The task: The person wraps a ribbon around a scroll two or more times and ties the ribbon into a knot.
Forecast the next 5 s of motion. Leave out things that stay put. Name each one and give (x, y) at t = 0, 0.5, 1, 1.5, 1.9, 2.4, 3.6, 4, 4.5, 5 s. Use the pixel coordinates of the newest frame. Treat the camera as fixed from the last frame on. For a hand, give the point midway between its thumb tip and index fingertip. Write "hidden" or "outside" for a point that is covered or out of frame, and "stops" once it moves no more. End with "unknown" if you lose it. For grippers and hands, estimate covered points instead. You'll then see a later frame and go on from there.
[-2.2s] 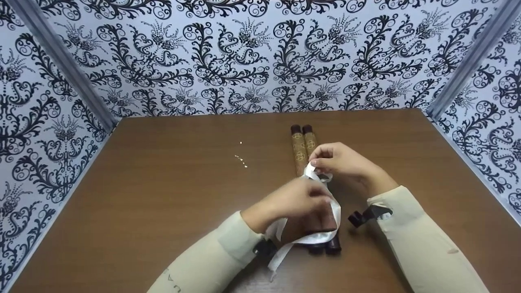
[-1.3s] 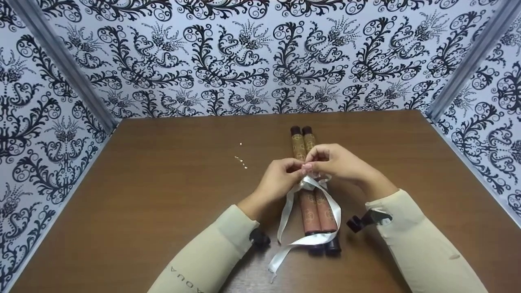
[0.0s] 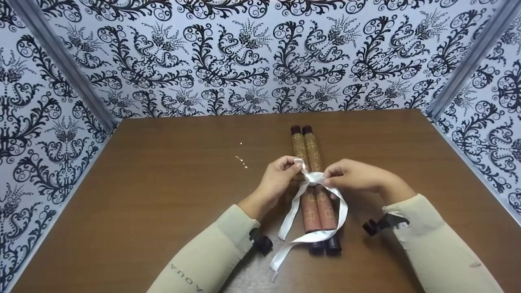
left hand: (305, 167) (305, 168) (303, 168) (299, 167) (298, 167) (293, 169) (318, 182) (312, 185) (310, 182) (309, 181)
right hand: (327, 190) (333, 185) (336, 192) (326, 171) (318, 179) (319, 177) (319, 177) (316, 179) (316, 178) (314, 185)

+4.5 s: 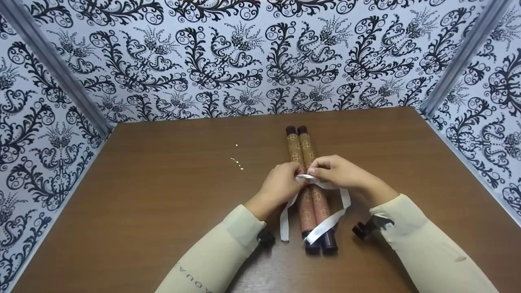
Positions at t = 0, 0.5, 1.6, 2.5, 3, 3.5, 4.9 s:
left hand: (305, 182) (304, 181) (296, 172) (285, 174) (279, 183) (276, 186) (272, 187)
right hand: (311, 178) (310, 185) (314, 177) (329, 171) (337, 175) (341, 177) (350, 180)

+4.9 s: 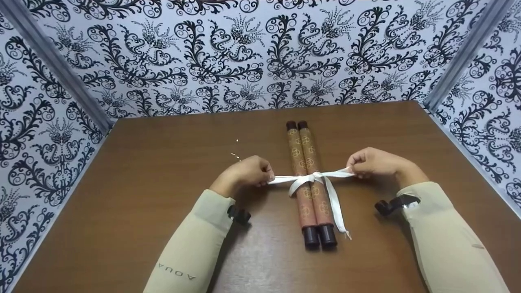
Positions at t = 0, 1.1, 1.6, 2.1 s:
left hand: (272, 183) (274, 173) (280, 165) (279, 165)
right hand: (352, 176) (348, 174) (340, 165) (340, 163)

